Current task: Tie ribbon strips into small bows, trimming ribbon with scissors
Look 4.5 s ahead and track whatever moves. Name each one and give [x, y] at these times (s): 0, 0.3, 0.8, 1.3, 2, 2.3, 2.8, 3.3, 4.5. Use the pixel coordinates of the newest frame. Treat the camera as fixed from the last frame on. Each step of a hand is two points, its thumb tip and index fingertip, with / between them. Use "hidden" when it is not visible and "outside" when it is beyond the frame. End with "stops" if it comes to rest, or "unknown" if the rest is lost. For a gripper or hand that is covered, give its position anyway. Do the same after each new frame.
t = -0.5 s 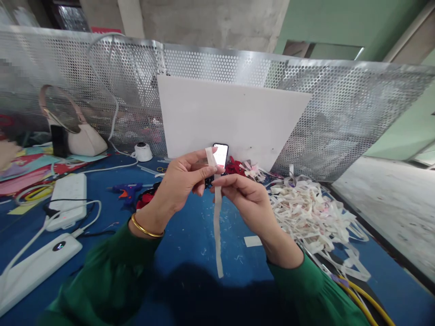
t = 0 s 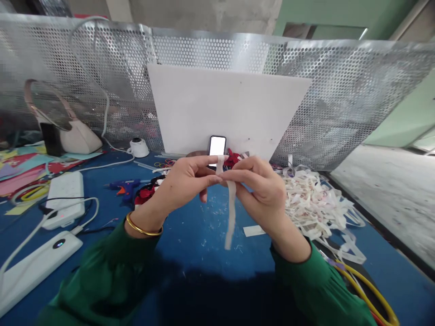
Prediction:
cream ribbon strip: [230, 187] [239, 179] [235, 177] [222, 181] [219, 172] [209, 161] [218, 165] [224, 170] [225, 174]
left hand: [226, 179]/[227, 158] [230, 198]/[239, 181] [235, 194]/[243, 185] [229, 182]/[238, 171] [223, 167]/[229, 155] [210, 153]/[214, 141] [220, 167]/[224, 152] [225, 179]/[228, 163] [231, 181]/[236, 162]
right hand: [233, 175]/[220, 179] [237, 170]/[231, 174] [231, 170]/[231, 174] [231, 170]/[233, 164] [223, 169]/[223, 175] [217, 179]/[213, 182] [227, 169]/[223, 174] [231, 169]/[228, 171] [224, 174]/[222, 164]

